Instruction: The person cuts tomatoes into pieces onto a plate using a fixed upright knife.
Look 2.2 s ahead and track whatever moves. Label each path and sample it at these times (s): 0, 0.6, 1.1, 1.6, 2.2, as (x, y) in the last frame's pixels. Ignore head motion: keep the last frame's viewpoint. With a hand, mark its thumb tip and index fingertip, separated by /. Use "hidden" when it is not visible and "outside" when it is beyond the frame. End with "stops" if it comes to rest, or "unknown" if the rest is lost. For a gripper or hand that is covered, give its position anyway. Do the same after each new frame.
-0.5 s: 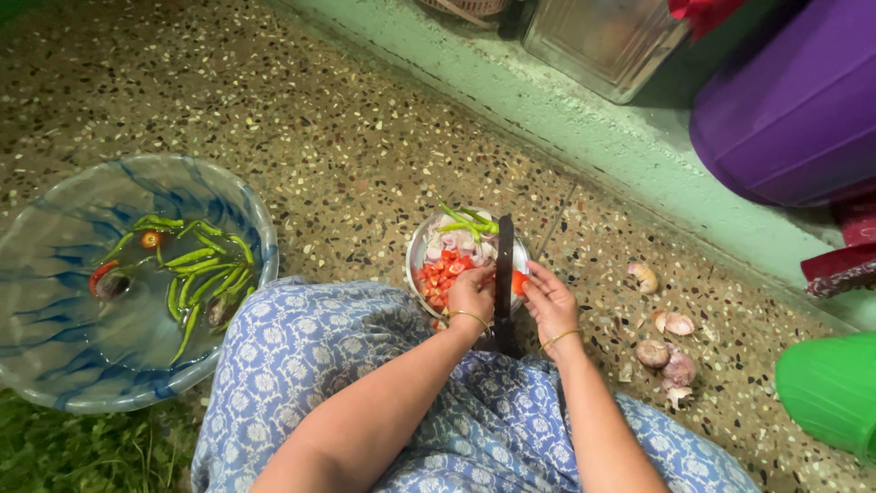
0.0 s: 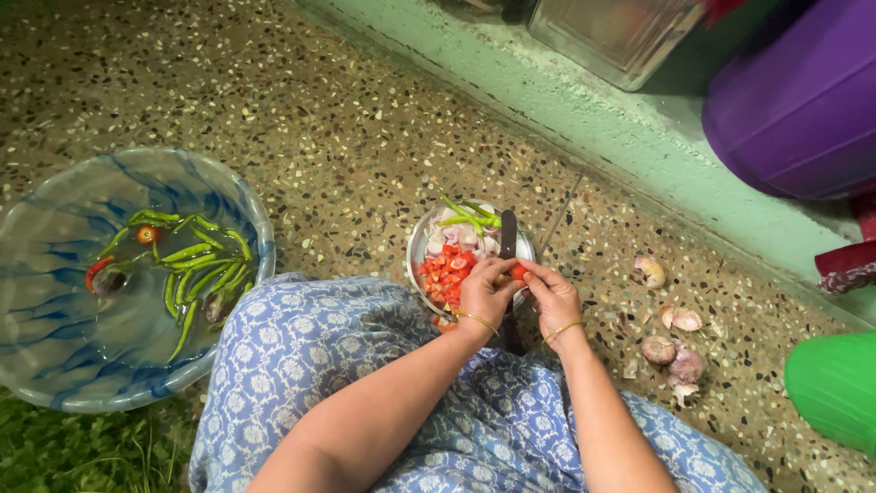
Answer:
red tomato piece: (517, 273) (508, 292) (508, 284) (517, 272) (516, 283)
left hand: (520, 283)/(515, 260) (512, 299)/(502, 286) (505, 289)/(500, 277) (496, 262)/(492, 248) (519, 290)/(513, 277)
right hand: (529, 277)/(525, 264) (520, 295)/(515, 287) (520, 291)/(515, 282) (527, 274)/(523, 265) (526, 283)/(521, 274)

